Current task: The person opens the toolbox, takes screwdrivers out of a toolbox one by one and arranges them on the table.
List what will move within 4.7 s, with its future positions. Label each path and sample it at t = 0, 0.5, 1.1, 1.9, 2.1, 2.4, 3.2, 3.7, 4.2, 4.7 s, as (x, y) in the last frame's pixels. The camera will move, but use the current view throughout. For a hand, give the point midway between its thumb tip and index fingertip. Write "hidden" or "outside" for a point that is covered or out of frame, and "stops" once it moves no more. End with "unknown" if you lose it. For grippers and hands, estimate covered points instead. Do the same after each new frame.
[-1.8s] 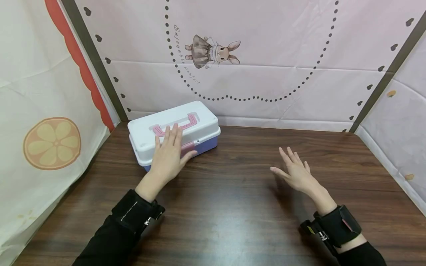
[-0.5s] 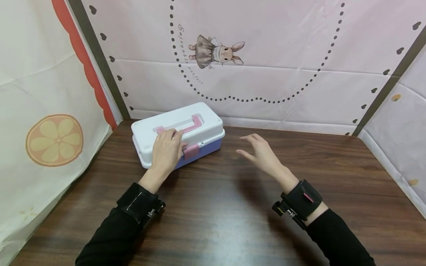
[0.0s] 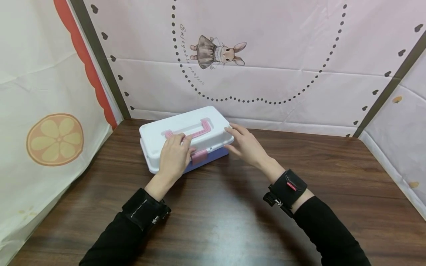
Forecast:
white and blue toolbox with pink handle: (187, 140) (197, 145) (207, 151) (222, 156) (228, 158) (235, 159) (240, 159) (238, 158) (240, 156) (242, 157)
left hand: (185, 142) (197, 148) (187, 136) (183, 140) (191, 146) (202, 152) (210, 144) (209, 144) (211, 147) (214, 151)
right hand: (217, 137) (216, 140) (226, 146) (246, 149) (253, 146) (259, 142) (254, 148) (250, 156) (253, 152) (255, 151)

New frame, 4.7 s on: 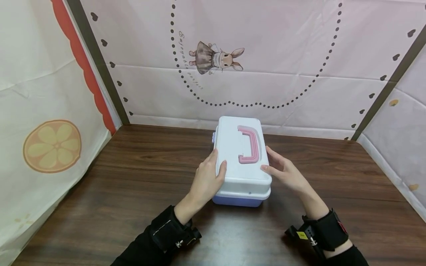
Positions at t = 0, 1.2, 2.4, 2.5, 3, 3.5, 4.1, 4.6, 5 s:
right hand: (255, 155) (257, 155) (266, 155) (266, 153) (258, 154) (255, 150) (251, 144) (247, 141) (254, 144)

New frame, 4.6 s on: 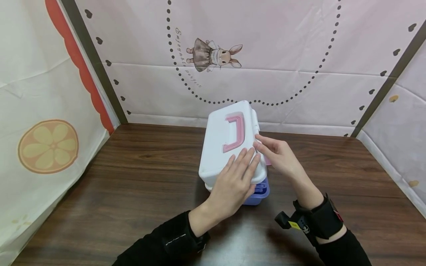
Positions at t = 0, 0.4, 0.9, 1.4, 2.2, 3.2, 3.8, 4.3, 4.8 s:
white and blue toolbox with pink handle: (235, 155) (234, 154) (233, 154) (231, 155) (218, 157) (213, 161) stops
left hand: (248, 170) (243, 166) (239, 164) (217, 155) (153, 161) (134, 184) (137, 187) (141, 142) (154, 139)
right hand: (246, 140) (253, 143) (256, 162) (255, 166) stops

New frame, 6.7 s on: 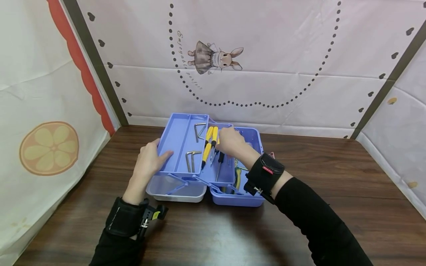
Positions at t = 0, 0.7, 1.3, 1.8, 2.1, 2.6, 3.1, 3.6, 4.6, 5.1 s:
black-handled screwdriver: (221, 159) (221, 159) (221, 148) (246, 131) (274, 134) (308, 152) (327, 167) (338, 178) (343, 182) (344, 184)
right hand: (211, 147) (210, 150) (210, 139) (233, 123) (261, 125) (296, 144) (314, 157) (325, 167) (330, 173) (320, 153)

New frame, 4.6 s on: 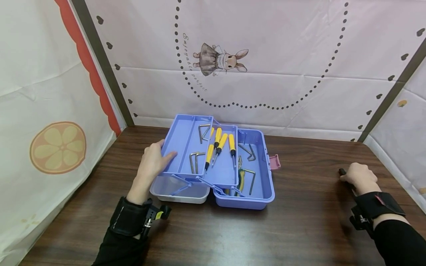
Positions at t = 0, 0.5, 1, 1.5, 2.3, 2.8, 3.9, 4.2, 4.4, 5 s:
yellow-handled screwdriver: (232, 149) (232, 149) (232, 149) (232, 149) (232, 150) (231, 151) (227, 131) (238, 128) (253, 129) (300, 147)
right hand: (336, 176) (326, 156) (279, 133) (235, 134) (221, 138) (221, 139) (218, 130) (228, 125) (242, 126) (289, 142)

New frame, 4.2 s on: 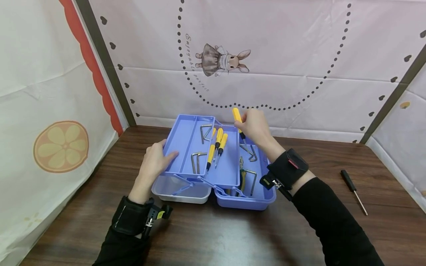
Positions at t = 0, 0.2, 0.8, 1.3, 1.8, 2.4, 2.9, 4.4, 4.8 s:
yellow-handled screwdriver: (240, 129) (254, 130) (302, 148) (331, 163) (338, 176) (341, 183) stops
right hand: (230, 125) (244, 127) (290, 143) (317, 159) (327, 172) (329, 177) (329, 177) (231, 137) (217, 142)

